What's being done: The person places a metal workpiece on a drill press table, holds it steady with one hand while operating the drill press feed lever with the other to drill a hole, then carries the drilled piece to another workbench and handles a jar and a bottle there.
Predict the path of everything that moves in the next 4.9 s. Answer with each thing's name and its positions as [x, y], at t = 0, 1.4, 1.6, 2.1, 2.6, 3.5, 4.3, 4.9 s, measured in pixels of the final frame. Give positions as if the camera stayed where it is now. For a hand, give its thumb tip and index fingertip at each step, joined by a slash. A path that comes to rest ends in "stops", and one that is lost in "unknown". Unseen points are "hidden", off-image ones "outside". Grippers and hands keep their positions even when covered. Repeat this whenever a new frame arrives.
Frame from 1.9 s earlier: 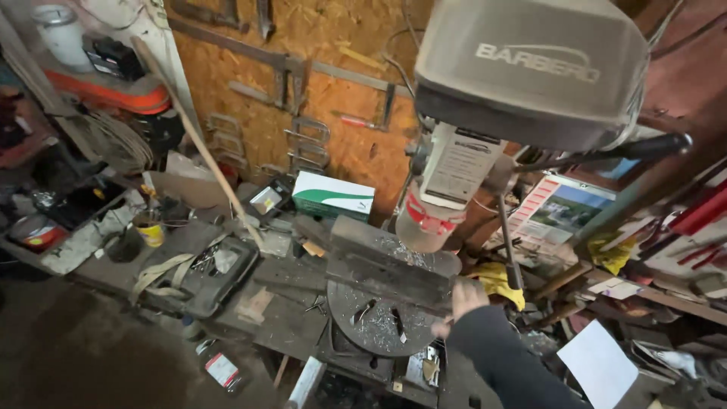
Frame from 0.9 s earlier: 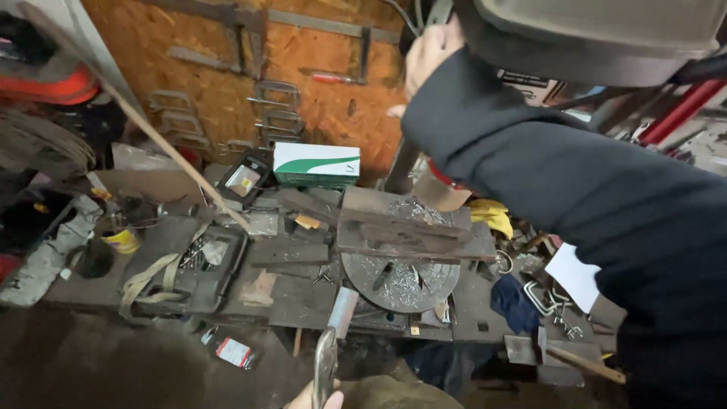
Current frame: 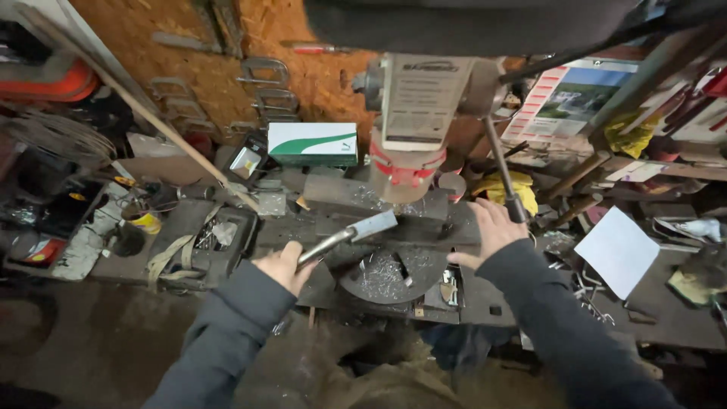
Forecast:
bent metal handle with flat end: [344, 236] [343, 230] [345, 230] [343, 225] [361, 229] [359, 224] [365, 232] [365, 227]
drill press feed lever with black grip: [602, 48] [602, 48] [602, 48] [602, 48] [602, 48] [664, 93] [593, 98] [593, 98]
left hand: [312, 264]/[295, 259] [310, 251]/[293, 240] [311, 253]/[292, 243] [316, 251]/[299, 238] [332, 254]/[317, 242] [330, 248]/[317, 235] [332, 255]/[319, 243] [333, 254]/[322, 237]
right hand: [451, 258]/[474, 202] [419, 258]/[443, 200] [417, 261]/[438, 211] [458, 234]/[473, 184] [448, 225]/[476, 186] outside [435, 228]/[448, 194] [437, 223]/[446, 186]

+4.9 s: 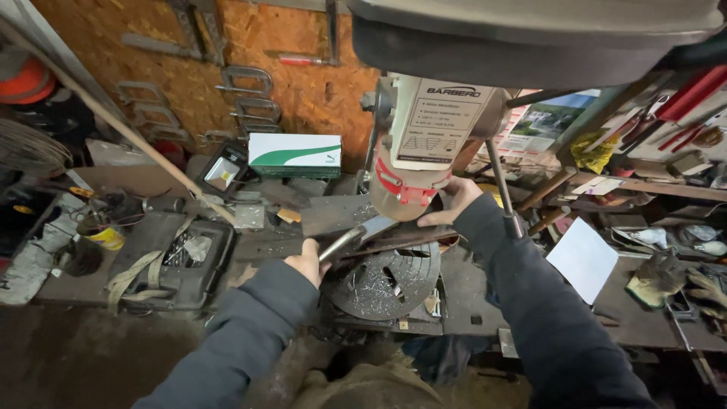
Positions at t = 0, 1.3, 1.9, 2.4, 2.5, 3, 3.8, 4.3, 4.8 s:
bent metal handle with flat end: [354, 234] [358, 231] [354, 228] [349, 223] [347, 220] [342, 220] [338, 220] stops
dark wooden board: [392, 233] [376, 205] stops
drill press feed lever with black grip: [545, 95] [620, 81] [583, 133] [565, 119] [562, 112] [544, 123] [534, 128] [529, 127] [526, 125]
left hand: [326, 264]/[314, 249] [331, 258]/[318, 247] [329, 258]/[313, 246] [327, 252]/[310, 238] [325, 252]/[308, 235] [321, 251]/[303, 234] [315, 250]/[296, 234] stops
right hand: [423, 222]/[426, 187] outside/[713, 57] [711, 147]/[647, 159] [648, 116]/[594, 131] [624, 112]/[575, 127] [535, 162]/[513, 168] [545, 166]/[522, 172] [549, 170]/[525, 176] [544, 175]/[521, 182]

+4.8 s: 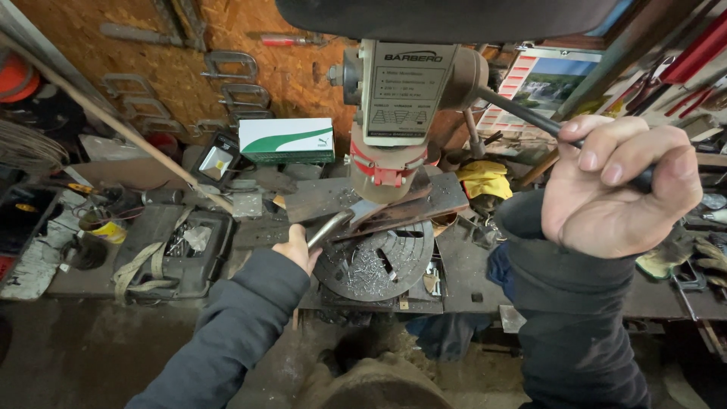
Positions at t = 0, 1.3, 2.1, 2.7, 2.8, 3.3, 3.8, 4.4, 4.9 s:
right hand: [574, 182]/[547, 187] [582, 193]/[553, 198] [584, 195]/[556, 201] [585, 198]/[556, 204] [585, 199]/[556, 205] [582, 200]/[553, 206] stops

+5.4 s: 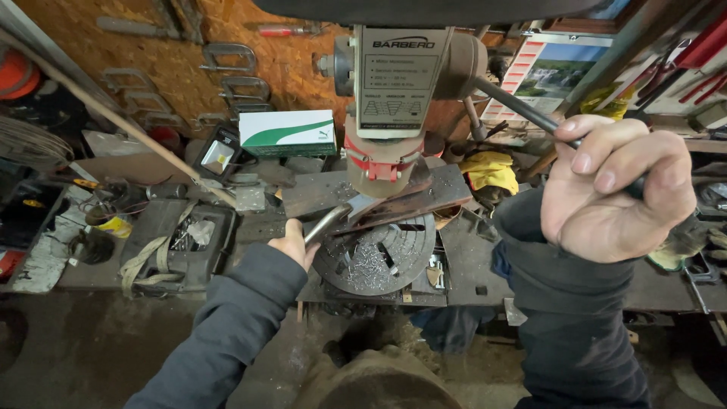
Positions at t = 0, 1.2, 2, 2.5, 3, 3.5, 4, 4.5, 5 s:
right hand: [678, 173]/[608, 188] [699, 180]/[616, 189] [697, 174]/[618, 188] [693, 173]/[614, 186] [690, 173]/[612, 190] [686, 172]/[606, 187] [682, 173]/[604, 187] [675, 173]/[601, 190] [671, 175]/[599, 189]

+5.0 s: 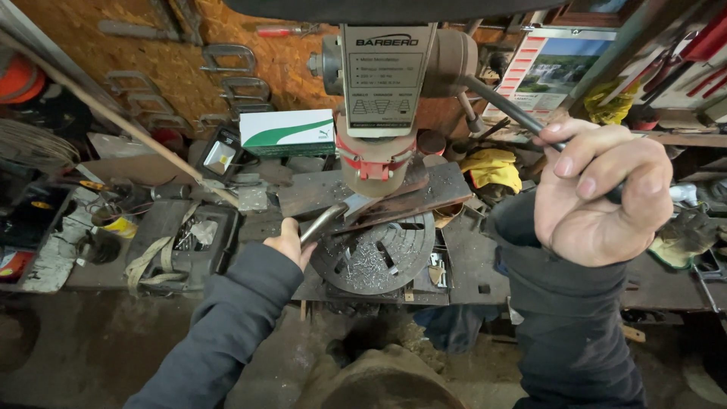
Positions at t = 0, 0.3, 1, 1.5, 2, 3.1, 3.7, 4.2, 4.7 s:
bent metal handle with flat end: [337, 210] [337, 211] [338, 210] [339, 210] [339, 211] [341, 208] [342, 203] [345, 203] [368, 233]
drill press feed lever with black grip: [536, 128] [535, 129] [537, 132] [538, 135] [536, 135] [542, 136] [537, 135] [575, 10] [596, 5]
left hand: [314, 244]/[294, 230] [314, 244]/[294, 230] [315, 244]/[294, 229] [314, 243]/[295, 230] [315, 244]/[295, 229] [317, 241]/[297, 224] [318, 239]/[301, 222] [321, 236]/[304, 219] [337, 256]/[324, 238]
right hand: [658, 179]/[588, 192] [657, 181]/[587, 193] [658, 185]/[588, 195] [658, 192]/[587, 200] [655, 194]/[584, 203] [660, 199]/[586, 207] [651, 201]/[578, 214] outside outside

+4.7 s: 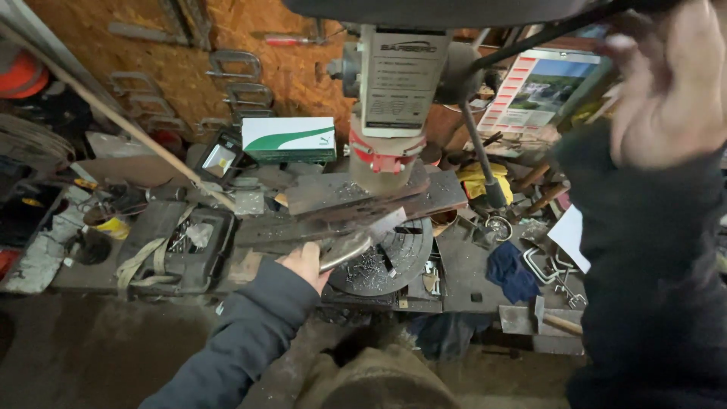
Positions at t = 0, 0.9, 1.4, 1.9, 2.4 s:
bent metal handle with flat end: [359, 242] [352, 238] [346, 237] [290, 226] [295, 220]
dark wooden board: [373, 206] [369, 219] [373, 225] [386, 225] [386, 225]
drill press feed lever with black grip: [562, 27] [576, 67] stops
left hand: [330, 266]/[316, 249] [332, 272]/[310, 265] [321, 271]/[300, 263] [261, 258]/[247, 246] [270, 242]/[254, 226]
right hand: outside [418, 214]/[434, 156] [416, 214]/[427, 168] [432, 212]/[439, 173] [444, 210]/[443, 177]

